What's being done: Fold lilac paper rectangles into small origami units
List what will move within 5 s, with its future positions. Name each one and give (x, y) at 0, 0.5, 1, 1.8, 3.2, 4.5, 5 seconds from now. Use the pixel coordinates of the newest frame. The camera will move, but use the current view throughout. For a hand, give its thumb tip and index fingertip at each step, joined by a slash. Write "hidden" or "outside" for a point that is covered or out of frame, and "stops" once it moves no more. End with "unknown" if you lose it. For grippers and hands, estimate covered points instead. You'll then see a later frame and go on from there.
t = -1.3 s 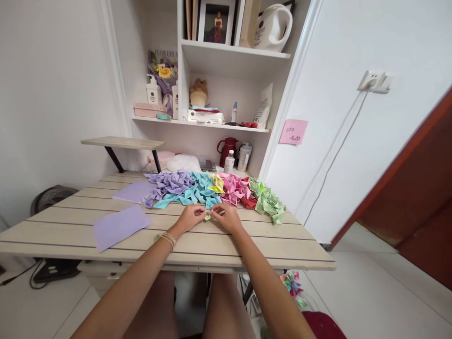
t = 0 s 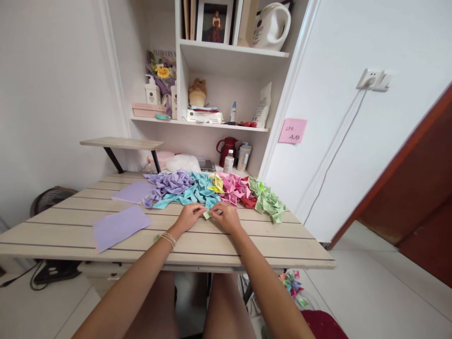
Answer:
light green origami piece: (206, 215) (206, 212) (206, 212) (203, 213) (205, 205) hidden hidden
left hand: (206, 211)/(208, 213) (204, 208)/(205, 211) (206, 209)/(206, 209) (210, 223)/(210, 213) (202, 204)/(203, 200) unknown
right hand: (211, 213)/(210, 214) (211, 215)/(210, 216) (210, 213)/(209, 214) (207, 216)/(205, 216) (211, 209)/(211, 203) (162, 212)/(158, 211) (160, 215)/(153, 217)

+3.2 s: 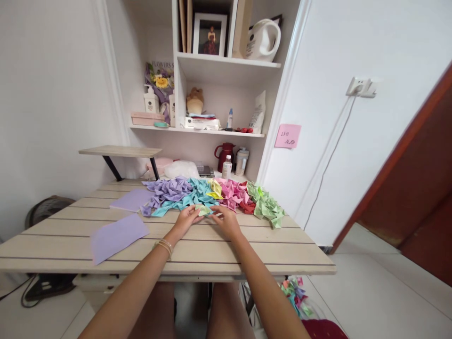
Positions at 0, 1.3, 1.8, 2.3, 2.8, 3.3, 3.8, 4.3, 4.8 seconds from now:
lilac paper sheet: (118, 237) (114, 237) (116, 238) (198, 212) (207, 205) (201, 204) (201, 202) (204, 207) (204, 205)
right hand: (210, 216)/(209, 209) (161, 220)/(156, 218) (158, 223)/(151, 225) (217, 211)/(214, 208) (221, 213)/(222, 214) (215, 212)/(220, 197) (212, 215)/(213, 209) (212, 217)/(212, 212) (214, 213)/(213, 211)

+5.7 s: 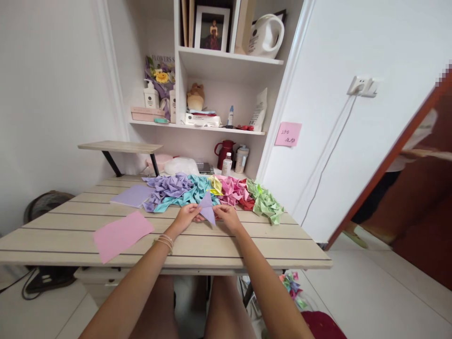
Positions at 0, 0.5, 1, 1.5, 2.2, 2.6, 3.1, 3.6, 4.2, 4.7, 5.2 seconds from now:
left hand: (203, 210)/(203, 210) (203, 210)/(202, 210) (202, 210)/(202, 212) (202, 210)/(202, 211) (203, 211)/(203, 212) (203, 210)/(204, 210) (206, 218)/(203, 208) (202, 211)/(203, 208) (200, 208)/(200, 208) (201, 211)/(201, 208) (205, 219)/(204, 207)

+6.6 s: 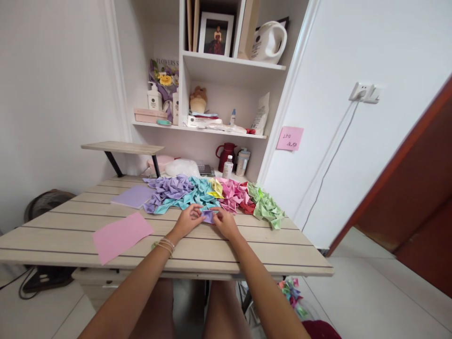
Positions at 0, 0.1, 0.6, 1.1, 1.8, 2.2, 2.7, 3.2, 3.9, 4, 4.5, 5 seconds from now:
left hand: (205, 218)/(204, 209) (205, 217)/(205, 212) (202, 212)/(201, 212) (204, 217)/(205, 209) (205, 216)/(206, 213) (204, 219)/(205, 212) (206, 219)/(205, 214) (206, 218)/(207, 218) (202, 210)/(201, 212) (202, 210)/(201, 212) (206, 222)/(204, 215) (203, 215)/(200, 211)

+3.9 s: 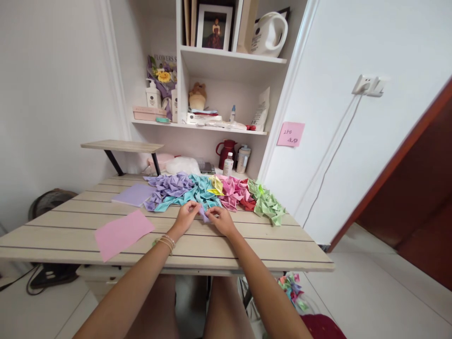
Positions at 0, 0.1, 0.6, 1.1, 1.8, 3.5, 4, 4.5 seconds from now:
lilac paper sheet: (204, 215) (205, 214) (202, 214) (205, 213) (209, 206) hidden hidden hidden
pink paper sheet: (124, 234) (124, 234) (124, 234) (124, 234) (124, 234) (197, 197) (202, 190) (201, 195)
left hand: (202, 207)/(201, 210) (202, 207)/(201, 209) (206, 219)/(204, 212) (203, 213)/(201, 209) (196, 204)/(195, 199) unknown
right hand: (208, 215)/(206, 216) (209, 213)/(207, 214) (210, 217)/(207, 216) (209, 216)/(210, 209) (216, 209)/(213, 207) (217, 199)/(214, 196) (217, 199)/(219, 200) (211, 208)/(209, 199)

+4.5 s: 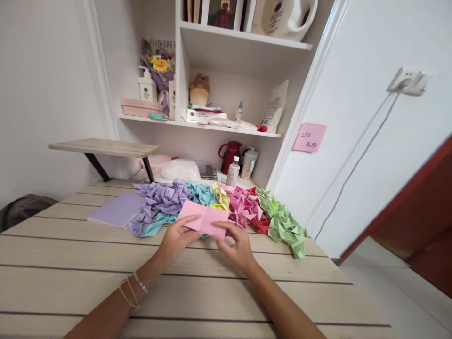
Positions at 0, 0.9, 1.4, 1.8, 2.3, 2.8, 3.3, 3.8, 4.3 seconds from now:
left hand: (201, 233)/(199, 218) (200, 230)/(192, 213) (205, 235)/(204, 232) (200, 226)/(199, 226) (198, 227)/(201, 226) (199, 233)/(200, 225) (202, 236)/(204, 230) (202, 237)/(203, 228) (201, 233)/(202, 232)
right hand: (217, 239)/(214, 225) (216, 232)/(216, 222) (211, 238)/(211, 233) (213, 234)/(210, 232) (216, 236)/(221, 217) (219, 234)/(217, 232) (218, 235)/(216, 232) (221, 234)/(218, 233) (223, 231)/(223, 232)

